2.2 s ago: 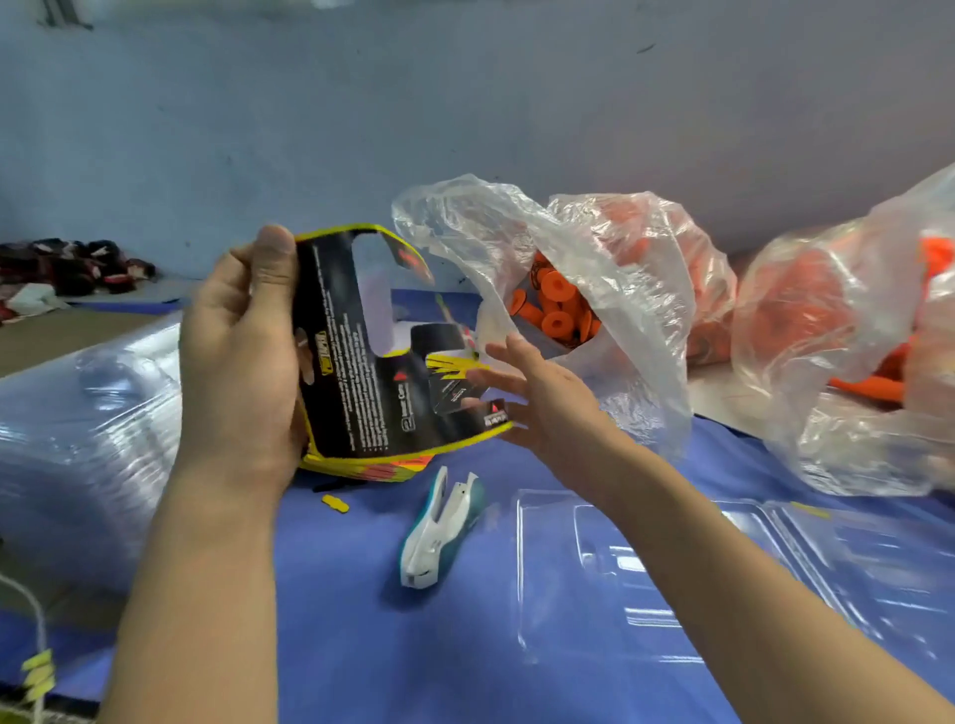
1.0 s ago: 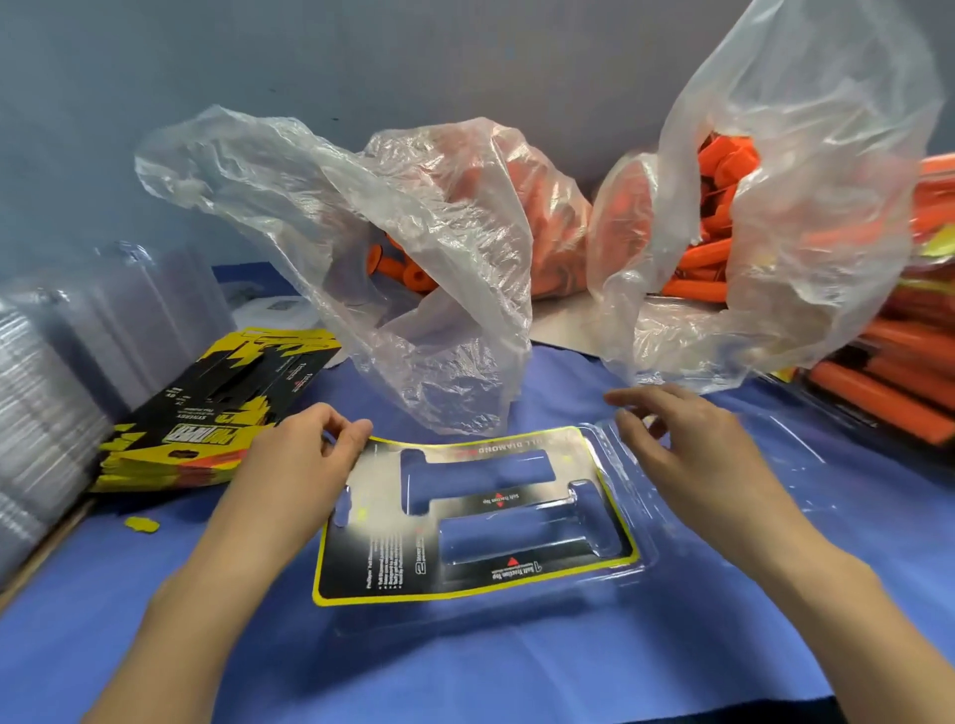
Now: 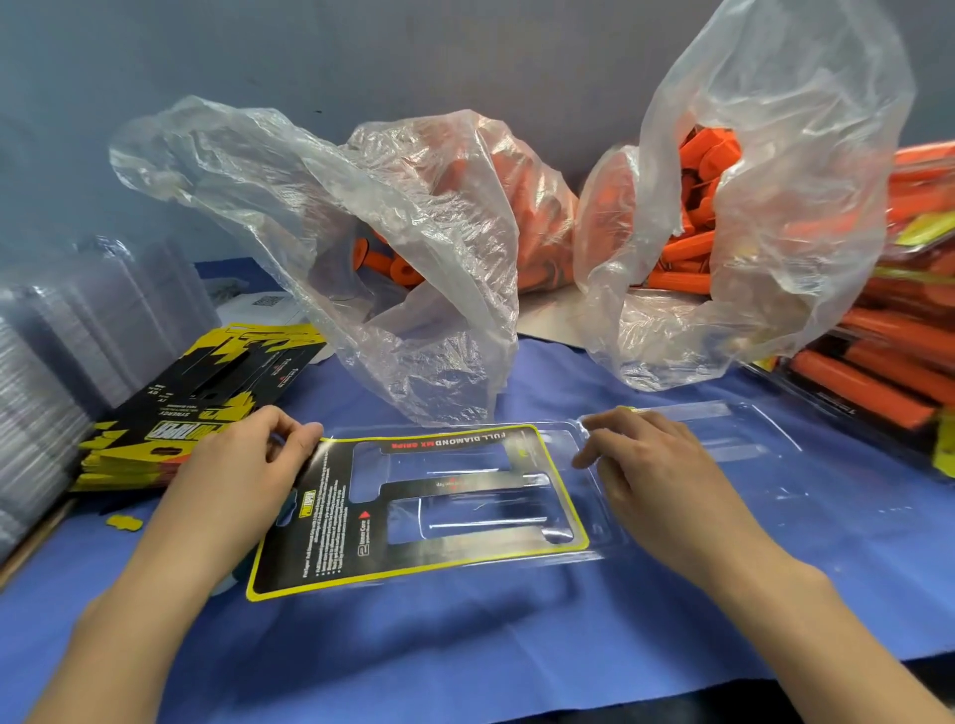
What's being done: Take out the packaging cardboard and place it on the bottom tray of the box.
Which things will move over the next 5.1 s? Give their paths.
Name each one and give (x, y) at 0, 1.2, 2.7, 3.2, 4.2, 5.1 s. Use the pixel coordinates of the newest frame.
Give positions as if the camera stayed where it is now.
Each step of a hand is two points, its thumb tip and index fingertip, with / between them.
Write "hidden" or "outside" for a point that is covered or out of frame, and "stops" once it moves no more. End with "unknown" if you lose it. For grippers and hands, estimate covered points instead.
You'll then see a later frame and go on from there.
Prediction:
black and yellow packaging card: (418, 505) (459, 505) (431, 511) (445, 511) (459, 503) (467, 499)
left hand: (319, 421)/(302, 449) (351, 424)/(337, 441) (337, 473)/(340, 453) (323, 506)/(317, 471) (355, 623)/(355, 576) (347, 568)/(339, 546)
right hand: (606, 462)/(583, 473) (604, 459)/(579, 472) (468, 482)/(448, 461) (500, 449)/(476, 429) (555, 550)/(557, 539) (609, 481)/(589, 466)

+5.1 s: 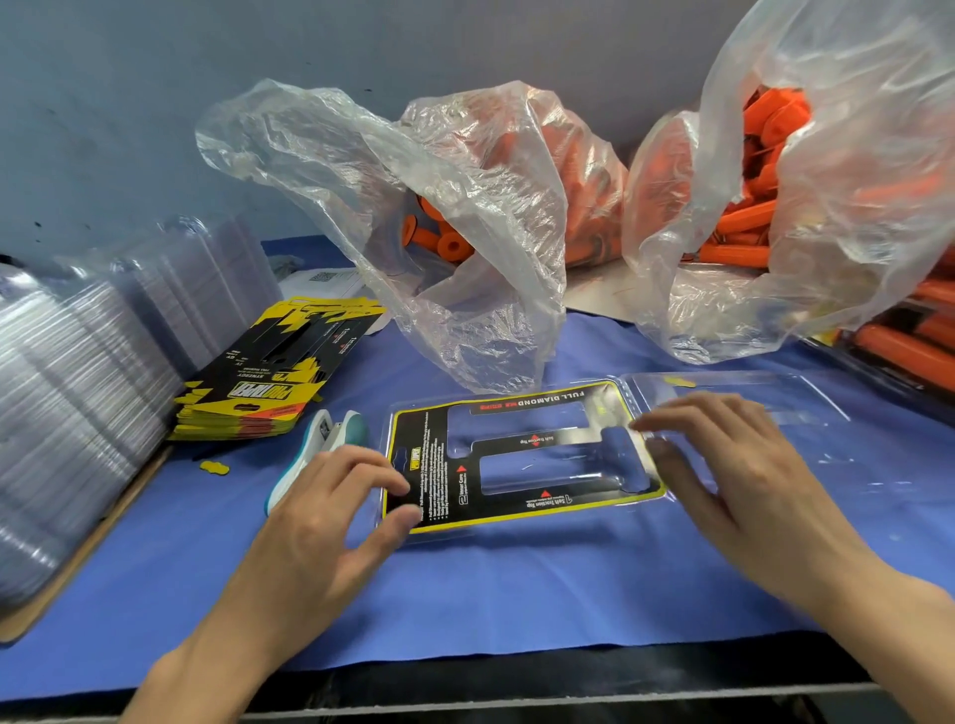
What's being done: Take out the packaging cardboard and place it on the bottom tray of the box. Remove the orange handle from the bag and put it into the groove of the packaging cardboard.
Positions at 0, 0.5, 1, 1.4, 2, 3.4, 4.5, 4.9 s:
left hand: (413, 508)/(403, 492) (483, 419)/(480, 408) (508, 433)/(492, 389) (507, 438)/(491, 393) (505, 437)/(490, 394) (434, 301)/(444, 291) (725, 200)/(706, 175) (740, 179)/(723, 156)
right hand: (659, 441)/(638, 428) (651, 380)/(627, 373) (644, 400)/(620, 404) (640, 408)/(607, 418) (634, 471)/(594, 414) (633, 351)/(601, 344) (805, 275)/(798, 259) (822, 271)/(808, 259)

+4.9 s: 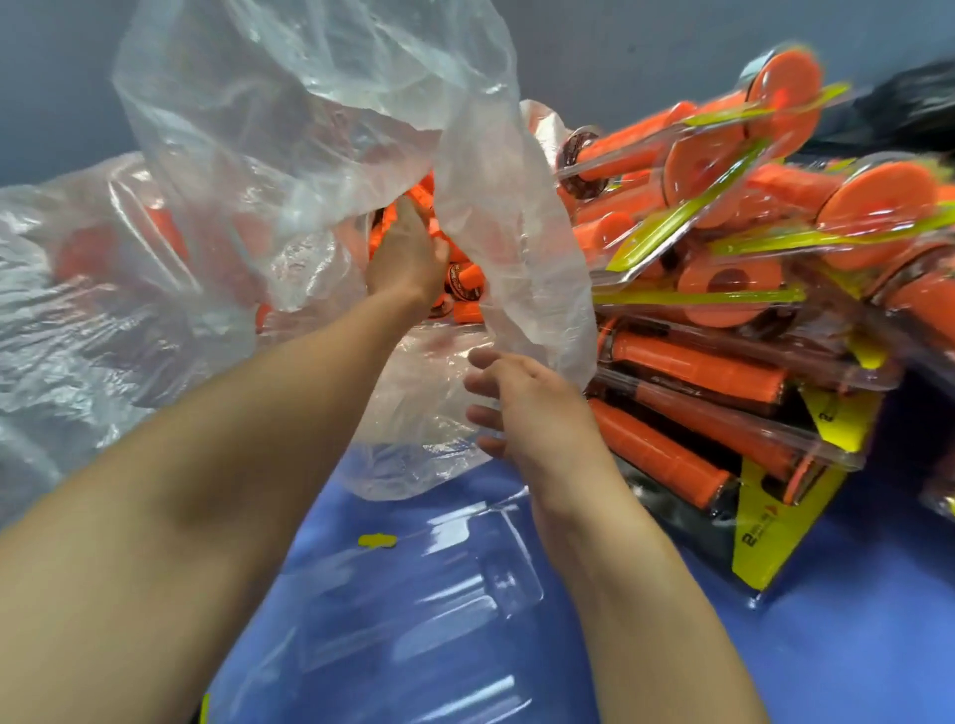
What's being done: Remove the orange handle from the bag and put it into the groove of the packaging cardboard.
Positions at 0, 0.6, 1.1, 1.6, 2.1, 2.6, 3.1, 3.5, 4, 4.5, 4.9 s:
orange rubber handle grip: (410, 231) (48, 476) outside outside outside outside outside outside outside outside outside
left hand: (434, 236)/(411, 211) outside outside outside outside outside outside outside outside outside outside
right hand: (486, 364)/(458, 355) (21, 440)/(117, 354) outside outside/(28, 617) outside outside outside outside (195, 654)/(144, 630) (147, 704)/(122, 679) outside

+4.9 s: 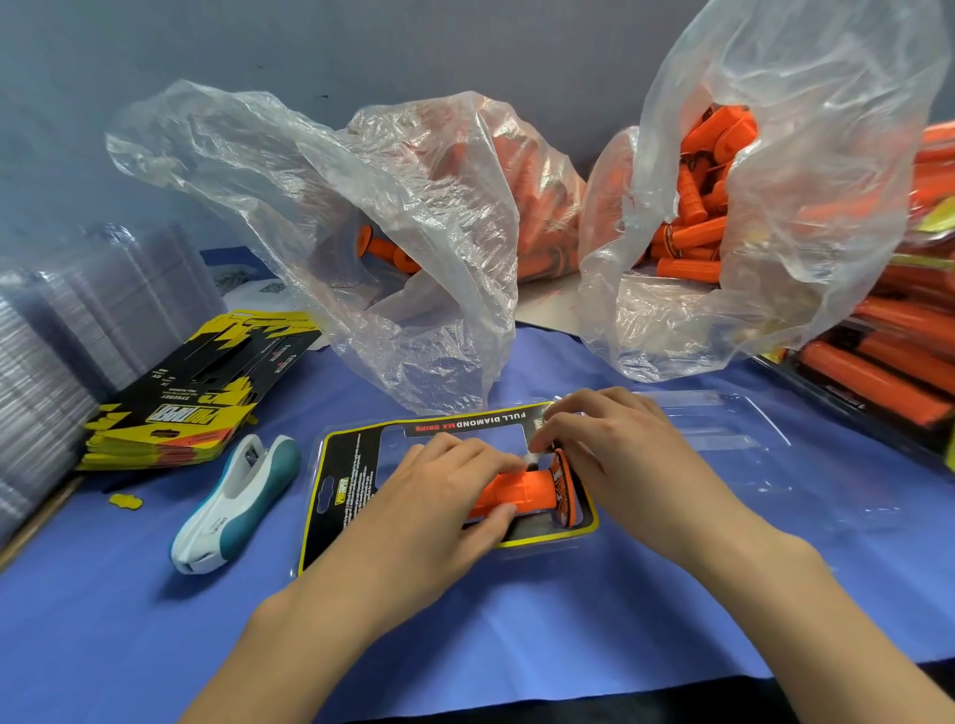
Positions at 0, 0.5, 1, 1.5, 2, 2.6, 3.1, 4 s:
orange rubber handle grip: (504, 493) (505, 498) (485, 502) stops
left hand: (520, 506)/(535, 463) (510, 491)/(521, 460) (319, 436)/(321, 444) (317, 475)/(313, 504) (353, 493)/(304, 496) (317, 452)/(299, 483) (430, 456)/(416, 464) (452, 452)/(440, 455)
right hand: (563, 437)/(531, 446) (560, 441)/(533, 457) (566, 438)/(528, 432) (562, 460)/(514, 448) (576, 462)/(507, 425) (611, 428)/(552, 390) (556, 441)/(567, 464) (561, 463)/(562, 485)

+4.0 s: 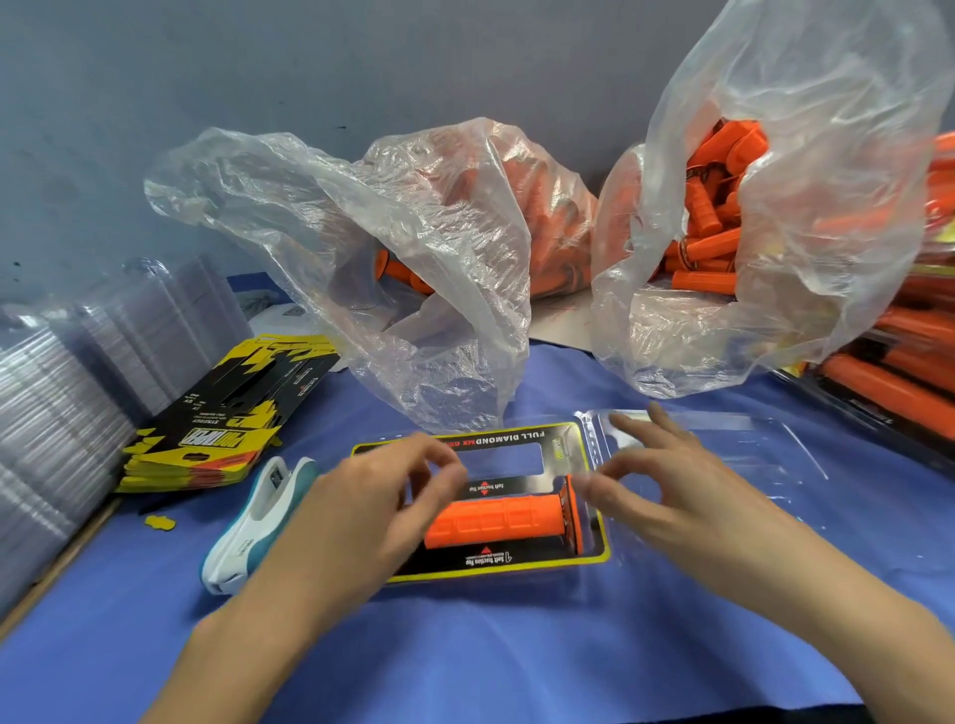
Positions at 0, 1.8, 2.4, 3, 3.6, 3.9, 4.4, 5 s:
orange rubber handle grip: hidden (395, 258) (472, 383) (466, 418) (461, 452) (469, 465) stops
left hand: (467, 475)/(455, 478) (394, 239)/(376, 200) (430, 362)/(416, 374) (410, 408)/(401, 440) (407, 434)/(394, 482) (415, 444)/(396, 489) (418, 445)/(398, 488) (382, 415)/(366, 454)
right hand: (574, 486)/(577, 506) (545, 336)/(541, 292) (471, 414)/(464, 356) (513, 432)/(499, 396) (508, 447)/(498, 428) (509, 457)/(502, 442) (507, 460)/(502, 445) (543, 384)/(528, 357)

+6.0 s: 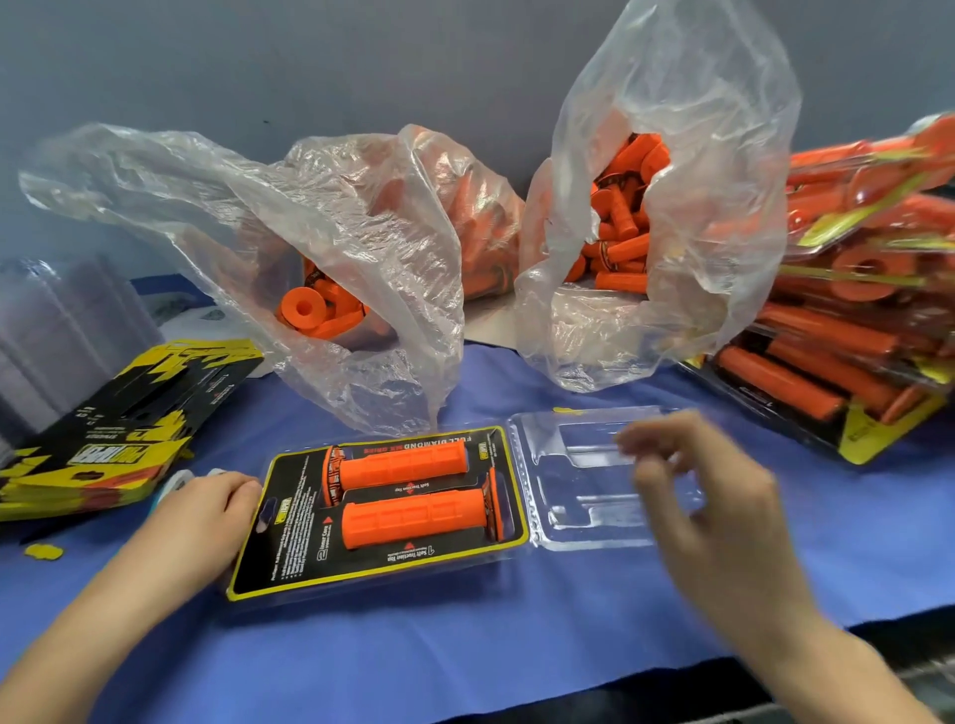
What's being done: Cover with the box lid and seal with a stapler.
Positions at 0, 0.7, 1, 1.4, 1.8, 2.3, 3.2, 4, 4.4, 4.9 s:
black and yellow packaging card: (380, 502) (380, 502) (380, 502) (380, 502) (380, 502) (380, 502) (421, 470) (455, 467) (470, 490) (421, 507)
clear plastic clamshell box: (519, 485) (518, 488) (516, 473) (387, 478) (370, 495) (388, 491) (435, 465) (467, 463) (481, 485) (431, 502)
left hand: (241, 483)/(255, 521) (250, 479)/(268, 503) (249, 482)/(264, 509) (252, 481)/(262, 509) (246, 502)/(257, 524) (248, 457)/(270, 499) (406, 503)/(399, 495) (366, 528)/(347, 538) (409, 577)/(382, 600) (394, 584)/(379, 606)
right hand: (640, 451)/(615, 440) (615, 515)/(609, 464) (582, 488)/(585, 431) (453, 556)/(414, 497) (440, 591)/(409, 548) (465, 558)/(439, 538) (523, 543)/(475, 522) (534, 512)/(531, 517) (494, 557)/(463, 564) (464, 558)/(442, 562)

